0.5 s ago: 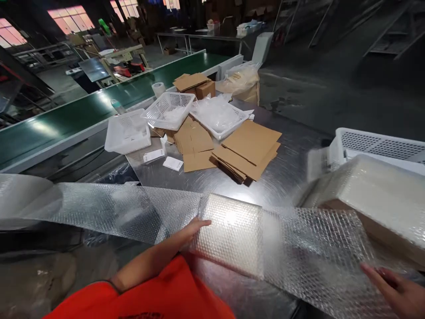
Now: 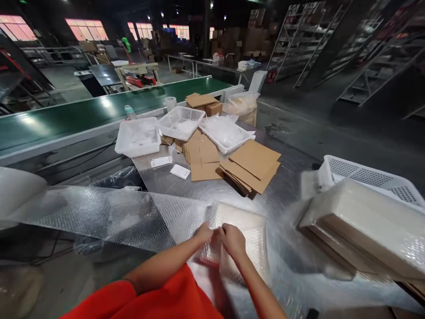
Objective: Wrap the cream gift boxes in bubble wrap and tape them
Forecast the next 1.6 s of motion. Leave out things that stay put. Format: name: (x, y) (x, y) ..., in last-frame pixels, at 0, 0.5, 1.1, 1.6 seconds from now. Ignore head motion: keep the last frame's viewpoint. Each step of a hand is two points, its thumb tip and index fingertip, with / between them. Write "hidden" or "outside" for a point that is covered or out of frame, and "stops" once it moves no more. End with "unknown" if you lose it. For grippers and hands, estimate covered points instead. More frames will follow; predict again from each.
right hand: (223, 227)/(222, 235) (214, 230)/(218, 235) (206, 254)/(205, 240) (261, 233)/(262, 231)

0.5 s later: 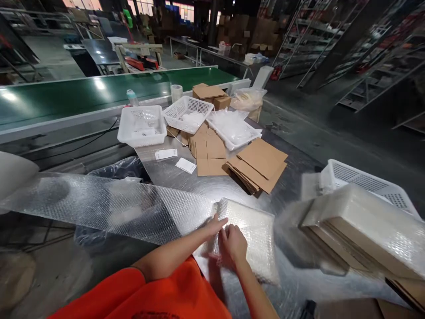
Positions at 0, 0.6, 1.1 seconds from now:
bubble wrap sheet: (159, 213) (167, 215) (175, 216)
left hand: (228, 219)/(222, 215) (243, 238)/(240, 218) (236, 239)/(233, 217)
right hand: (224, 228)/(226, 233) (216, 252)/(214, 237) (270, 233)/(268, 231)

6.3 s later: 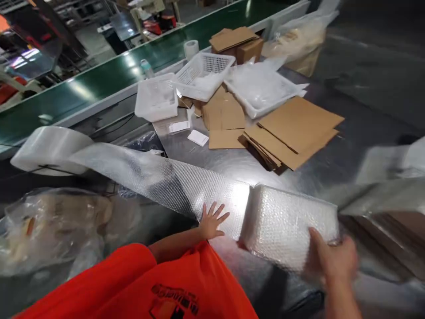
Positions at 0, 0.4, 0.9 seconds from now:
bubble wrap sheet: (186, 188) (181, 189) (177, 184)
black utility knife: hidden (312, 302) (243, 261)
left hand: (228, 234)/(230, 213) (205, 226)/(210, 213) (211, 206)/(218, 182)
right hand: (316, 227)/(344, 237) (303, 300)/outside (231, 257)/(234, 249)

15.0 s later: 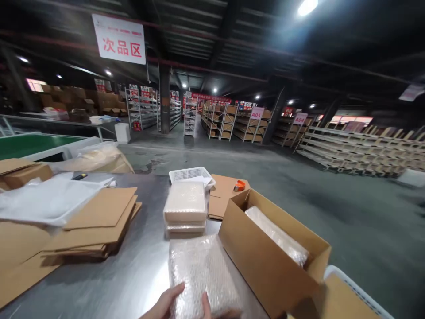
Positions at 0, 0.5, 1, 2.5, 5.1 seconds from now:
open cardboard carton: (272, 257) (272, 257) (272, 257) (271, 244) hidden

